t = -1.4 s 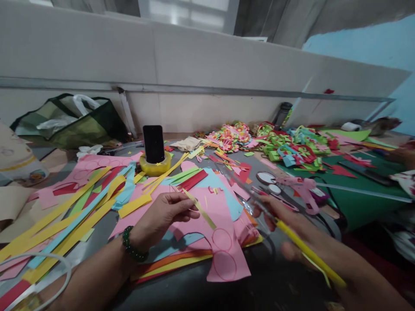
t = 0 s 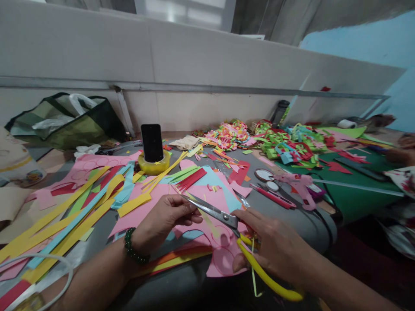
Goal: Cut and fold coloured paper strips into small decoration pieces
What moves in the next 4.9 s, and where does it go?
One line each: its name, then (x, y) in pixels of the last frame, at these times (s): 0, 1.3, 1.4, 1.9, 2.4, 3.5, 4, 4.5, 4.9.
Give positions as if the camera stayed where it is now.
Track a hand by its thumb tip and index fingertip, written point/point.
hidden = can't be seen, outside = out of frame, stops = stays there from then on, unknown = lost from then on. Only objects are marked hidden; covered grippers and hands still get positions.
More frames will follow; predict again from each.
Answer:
scissors with yellow and red handles: (238, 232) (243, 191) (242, 189) (249, 197) stops
pale yellow paper strip: (205, 218) (201, 208) (201, 207) (201, 205) (194, 200) (204, 205) (203, 225) (192, 214) (187, 209)
left hand: (199, 204)/(199, 210) (193, 195)/(192, 202) (192, 194)/(192, 201) (196, 197)/(196, 203) (200, 202)/(202, 201) (201, 209)/(196, 216) (210, 225)/(206, 243) unknown
right hand: (232, 260)/(230, 217) (246, 191)/(249, 188) (247, 192)/(247, 188) (204, 220)/(202, 208) (206, 210)/(202, 206) (210, 199)/(212, 185) (204, 213)/(205, 197) (221, 188)/(217, 190) (202, 179)/(202, 180)

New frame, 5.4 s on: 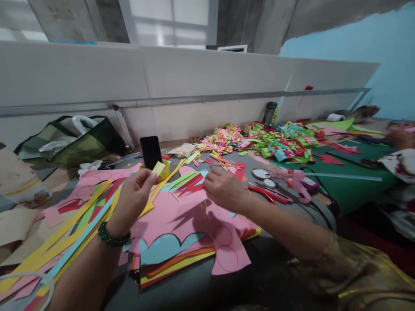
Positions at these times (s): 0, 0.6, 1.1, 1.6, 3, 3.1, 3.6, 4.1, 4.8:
pale yellow paper strip: (157, 170) (186, 195) (198, 231) (197, 244) (196, 250) stops
red forked paper strip: (191, 209) (191, 209) (211, 209) (205, 213) (196, 214) stops
pink hot glue gun: (294, 181) (294, 181) (294, 181) (297, 176) (221, 205) (218, 210) (220, 203) stops
left hand: (161, 176)/(162, 184) (188, 200)/(184, 210) (199, 229)/(199, 232) (195, 241)/(193, 250) (195, 246)/(193, 255) stops
right hand: (206, 188)/(207, 190) (224, 200)/(213, 199) (261, 190)/(262, 198) (286, 179)/(294, 183) (224, 218)/(228, 219) (222, 221)/(225, 221) (224, 215)/(228, 217) stops

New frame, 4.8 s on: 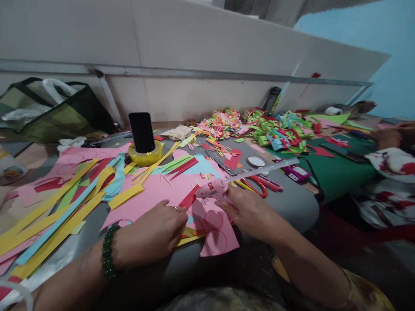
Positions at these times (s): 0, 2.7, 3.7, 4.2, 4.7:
pale yellow paper strip: (188, 232) (185, 192) (186, 198) (187, 201) (186, 203)
red forked paper strip: (189, 199) (185, 207) (185, 207) (182, 209) (181, 212)
pink hot glue gun: (215, 190) hidden (288, 169) stops
left hand: (187, 230)/(185, 236) (190, 192)/(179, 203) (185, 199)/(185, 192) (184, 202)/(184, 196) (182, 202)/(183, 195)

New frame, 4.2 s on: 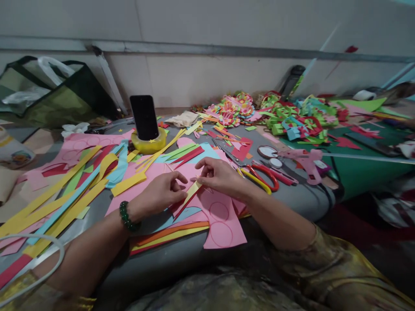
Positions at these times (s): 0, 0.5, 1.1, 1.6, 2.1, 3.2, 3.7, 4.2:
pale yellow paper strip: (191, 192) (190, 194) (190, 194) (190, 193) (190, 193) (194, 188) (194, 186) (193, 180)
red forked paper strip: (186, 200) (185, 202) (186, 201) (187, 201) (187, 201) (191, 196) (191, 193) (189, 185)
left hand: (188, 193)/(188, 186) (186, 193)/(187, 185) (186, 195)/(189, 186) (185, 195)/(192, 185) (186, 194)/(193, 187) (192, 194)/(199, 190) (194, 192)/(192, 183) (195, 183)/(186, 188)
right hand: (197, 180)/(197, 172) (196, 179)/(196, 172) (199, 180)/(196, 173) (198, 180)/(195, 173) (195, 179)/(195, 173) (227, 167)/(228, 169) (205, 183)/(209, 184) (231, 148)/(230, 137)

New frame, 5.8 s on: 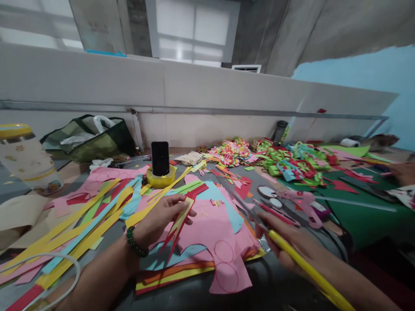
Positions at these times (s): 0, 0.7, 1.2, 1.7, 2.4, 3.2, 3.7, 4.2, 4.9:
scissors with yellow and red handles: hidden (245, 244) (249, 222) (252, 207) (247, 202) stops
pale yellow paper strip: (183, 215) (187, 222) (187, 223) (185, 218) (196, 224) (198, 200) (198, 200) (198, 200) hidden
red forked paper strip: (180, 223) (183, 228) (184, 229) (183, 225) (189, 233) (196, 203) (196, 203) (196, 203) hidden
pale yellow paper strip: hidden hidden hidden hidden hidden hidden hidden (194, 161) (174, 191)
left hand: (192, 202)/(194, 209) (200, 211)/(201, 218) (200, 211)/(201, 219) (193, 207)/(195, 211) (207, 220)/(196, 193) (170, 186)/(168, 183) (171, 186)/(172, 185) (170, 178)/(179, 184) (186, 196)/(188, 195)

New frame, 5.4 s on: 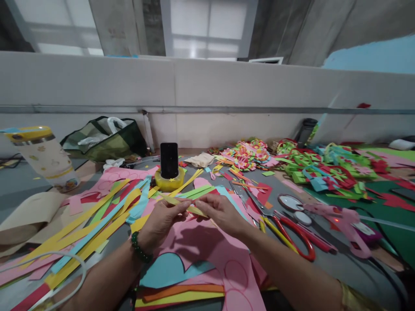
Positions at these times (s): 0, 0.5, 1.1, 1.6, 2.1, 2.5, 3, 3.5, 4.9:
scissors with yellow and red handles: (269, 219) (269, 219) (269, 219) (269, 219) (269, 219) (269, 219) (269, 219) (269, 219) (312, 220)
pale yellow paper strip: (188, 206) (184, 201) (189, 207) (190, 210) (189, 206) (188, 206) (191, 212) (185, 201) (179, 213)
left hand: (192, 203)/(192, 210) (189, 198)/(191, 206) (187, 196)/(185, 207) (187, 197)/(185, 206) (189, 199)/(188, 204) (189, 200)/(186, 205) (193, 207)/(190, 212) (186, 197)/(183, 199) (190, 204)/(189, 211)
right hand: (194, 207)/(193, 209) (194, 206)/(198, 215) (192, 214)/(198, 224) (191, 217)/(197, 227) (190, 212)/(196, 222) (190, 214)/(192, 220) (194, 218)/(189, 220) (199, 205)/(193, 197) (307, 233)/(300, 208)

